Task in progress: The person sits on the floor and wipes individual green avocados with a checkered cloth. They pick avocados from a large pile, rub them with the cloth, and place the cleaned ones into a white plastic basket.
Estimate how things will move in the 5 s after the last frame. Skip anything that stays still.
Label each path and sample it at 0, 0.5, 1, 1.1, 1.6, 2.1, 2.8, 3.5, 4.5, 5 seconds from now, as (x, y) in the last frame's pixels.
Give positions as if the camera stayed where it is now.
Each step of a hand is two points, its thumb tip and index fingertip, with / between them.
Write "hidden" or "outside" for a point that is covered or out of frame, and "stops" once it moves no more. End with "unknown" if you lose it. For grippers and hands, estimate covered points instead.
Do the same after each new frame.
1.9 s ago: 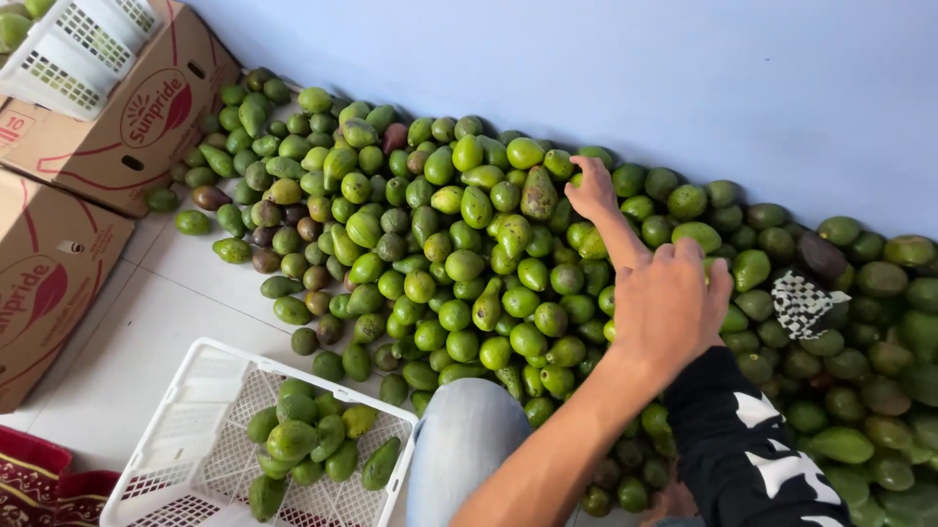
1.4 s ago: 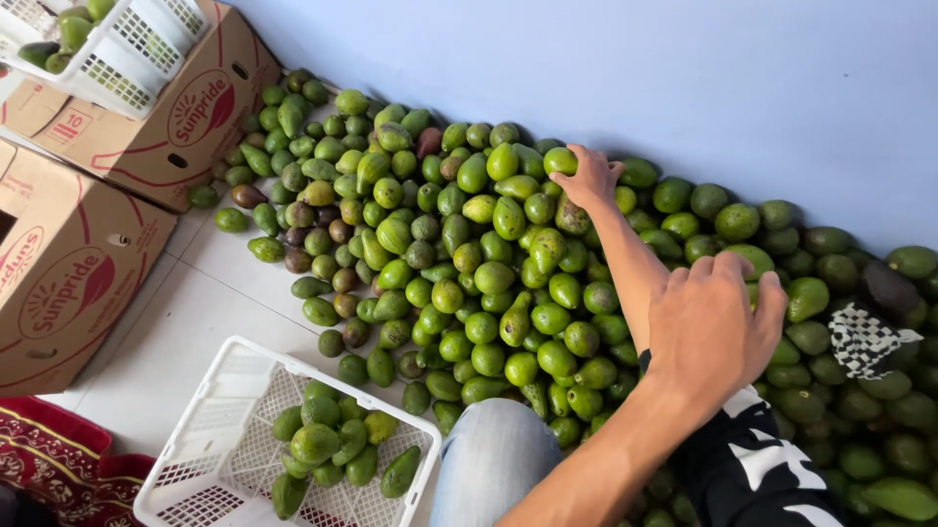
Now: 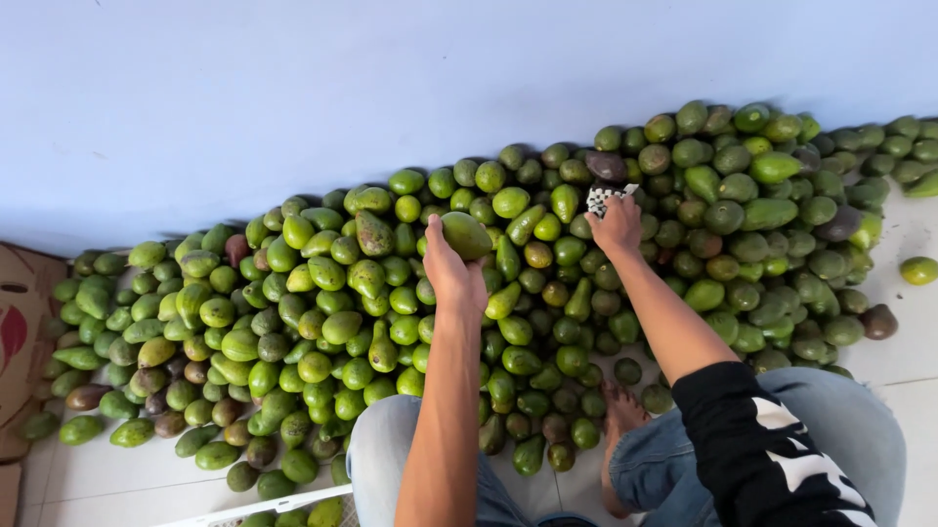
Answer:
green avocado: (463, 236) (469, 242) (482, 263) (486, 265) (471, 264) (503, 208) (482, 218) (460, 219) (499, 243) (513, 248)
black-and-white checkered cloth: (608, 198) (596, 203) (574, 232) (552, 240) (536, 241) (551, 199) (520, 227) (497, 241) (527, 239) (534, 230)
left hand: (430, 213)/(450, 221) (434, 225)/(453, 227) (451, 247)/(471, 248) (458, 247)/(475, 242) (448, 241)/(466, 223) (478, 178)/(505, 170) (445, 204)/(473, 189) (429, 215)/(439, 211) (448, 236)/(487, 217) (475, 243)/(517, 222)
right hand: (591, 213)/(609, 204) (619, 197)/(616, 192) (605, 197)/(573, 213) (556, 229)/(558, 214) (530, 236)/(531, 201) (541, 190)/(541, 145) (510, 230)/(507, 178) (486, 266)/(490, 209) (509, 226)/(492, 207) (526, 191)/(525, 176)

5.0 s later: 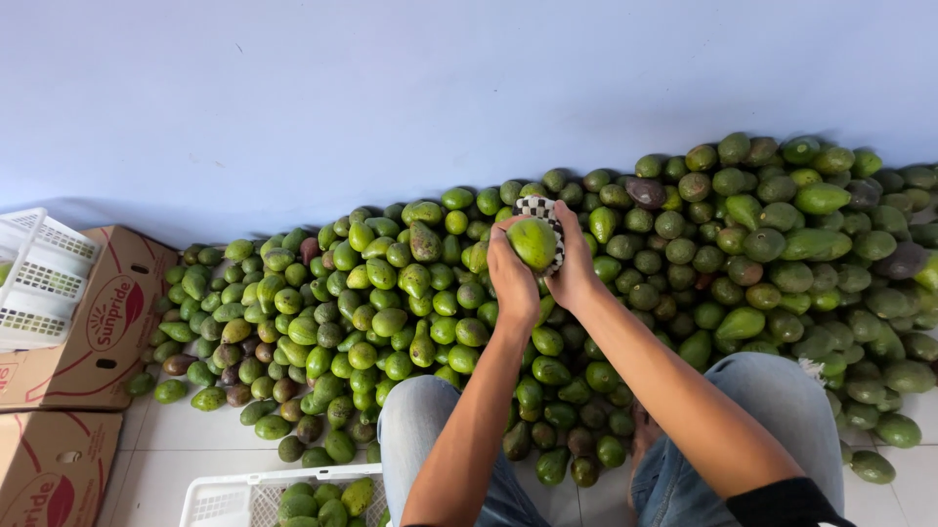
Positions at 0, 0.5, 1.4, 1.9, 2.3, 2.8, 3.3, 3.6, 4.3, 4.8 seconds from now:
green avocado: (531, 243) (521, 240) (518, 249) (514, 248) (507, 237) (529, 239) (538, 253) (532, 252) (520, 249) (515, 239)
black-and-white checkered cloth: (544, 224) (543, 215) (529, 224) (535, 245) (535, 281) (550, 279) (554, 224) (519, 233) (545, 237) (543, 245)
left hand: (495, 232)/(532, 219) (483, 231)/(516, 217) (493, 227)/(521, 232) (473, 228)/(507, 218) (467, 234)/(502, 215) (487, 235)/(518, 217) (495, 239)/(532, 231) (495, 238)/(526, 236) (493, 235)/(506, 222) (493, 231)/(510, 225)
right hand: (531, 187)/(538, 181) (541, 199)/(534, 177) (523, 234)/(510, 215) (543, 213)/(525, 215) (538, 235)/(532, 253) (543, 224)/(524, 247) (564, 197)/(549, 206) (504, 244)/(509, 234) (547, 240)/(530, 217) (543, 240)/(538, 222)

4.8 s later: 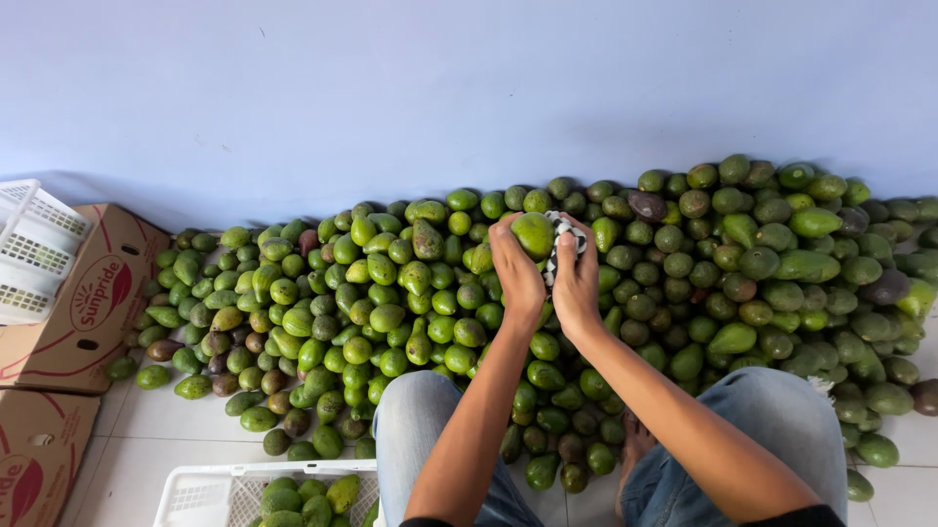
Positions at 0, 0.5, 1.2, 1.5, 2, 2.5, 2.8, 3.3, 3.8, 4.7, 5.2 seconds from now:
green avocado: (532, 236) (556, 243) (556, 262) (543, 244) (518, 233) (526, 239) (532, 242) (518, 237) (537, 245) (534, 252) (544, 253)
black-and-white checkered cloth: (563, 242) (574, 233) (578, 220) (570, 224) (543, 233) (543, 234) (561, 237) (541, 276) (557, 229) (555, 250) (563, 238)
left hand: (511, 226)/(527, 222) (525, 227)/(546, 228) (530, 243)/(572, 235) (516, 231)/(540, 215) (494, 220)/(526, 212) (507, 225)/(532, 226) (502, 226)/(529, 219) (485, 233)/(514, 220) (499, 229)/(529, 219) (497, 238)/(526, 226) (504, 237)/(536, 229)
right hand: (564, 236)/(558, 219) (585, 208)/(570, 197) (589, 197)/(570, 190) (584, 203)/(561, 195) (529, 244)/(528, 212) (532, 247)/(529, 216) (564, 238)/(552, 214) (542, 225)/(534, 229) (569, 211)/(553, 202) (570, 208)/(555, 200) (567, 208)/(553, 211)

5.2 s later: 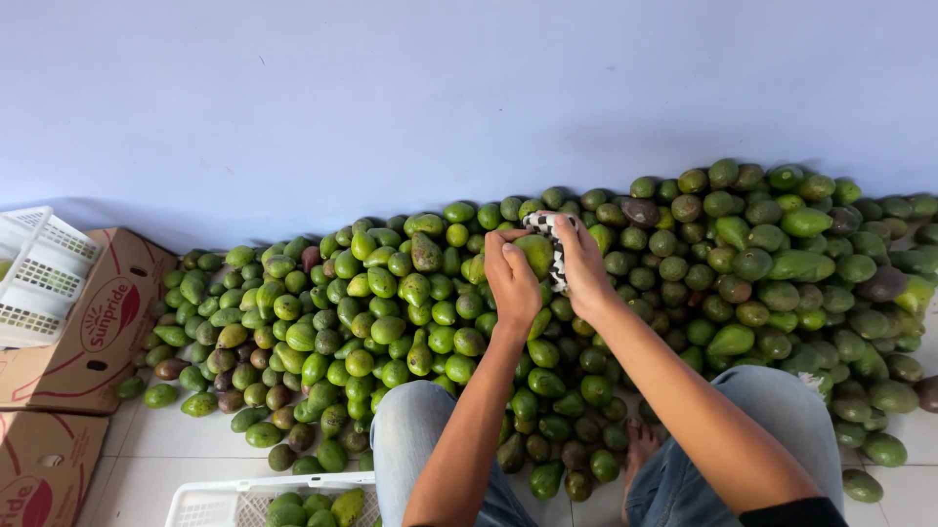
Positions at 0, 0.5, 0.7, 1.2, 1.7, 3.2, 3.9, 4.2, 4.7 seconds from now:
green avocado: (532, 256) (507, 248) (524, 254) (529, 257) (533, 260) (527, 260) (528, 254) (540, 264) (516, 246)
black-and-white checkered cloth: (551, 242) (533, 249) (546, 247) (525, 233) (551, 240) (547, 260) (556, 246) (551, 231) (547, 248)
left hand: (493, 241)/(525, 233) (482, 239)/(509, 232) (487, 241)/(517, 230) (488, 241)/(509, 248) (494, 247)/(529, 235) (487, 242)/(524, 234) (484, 245)/(516, 230) (498, 254)/(534, 239) (478, 243)/(505, 226)
right hand: (553, 213)/(541, 217) (523, 263)/(522, 238) (555, 228)/(537, 227) (515, 244)/(510, 226) (546, 211)/(554, 186) (551, 229)/(535, 230) (554, 226)/(547, 224) (561, 206)/(556, 202) (546, 240)/(543, 234)

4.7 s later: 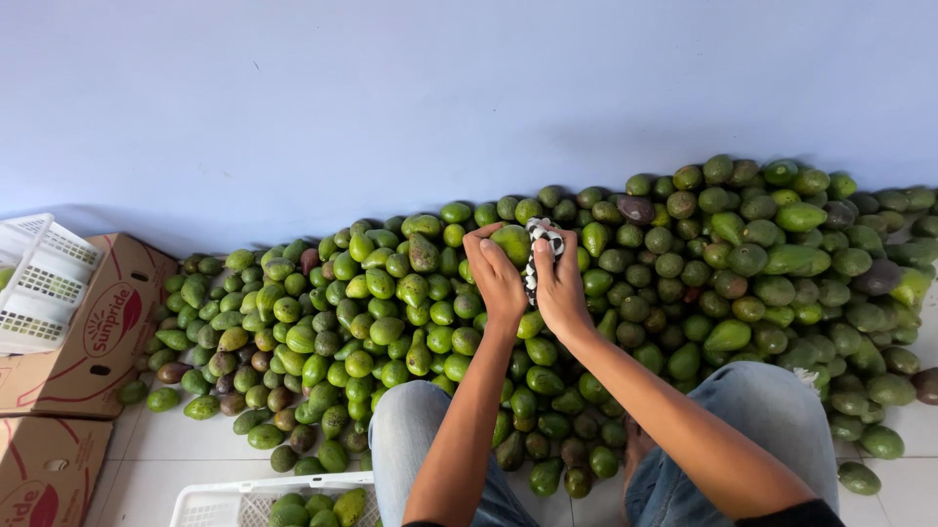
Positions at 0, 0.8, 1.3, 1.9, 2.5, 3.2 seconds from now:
green avocado: (510, 246) (528, 264) (520, 259) (501, 255) (488, 252) (461, 259)
black-and-white checkered cloth: (541, 247) (546, 241) (543, 268) (508, 251) (529, 269) (612, 266)
left hand: (472, 243)/(499, 227) (485, 249)/(521, 237) (476, 242)/(512, 234) (488, 245)/(515, 251) (465, 248)/(491, 236) (440, 256)/(462, 250)
right hand: (540, 240)/(537, 233) (557, 219)/(538, 220) (546, 229)/(530, 238) (496, 272)/(495, 253) (520, 293)/(518, 268) (607, 256)/(618, 254)

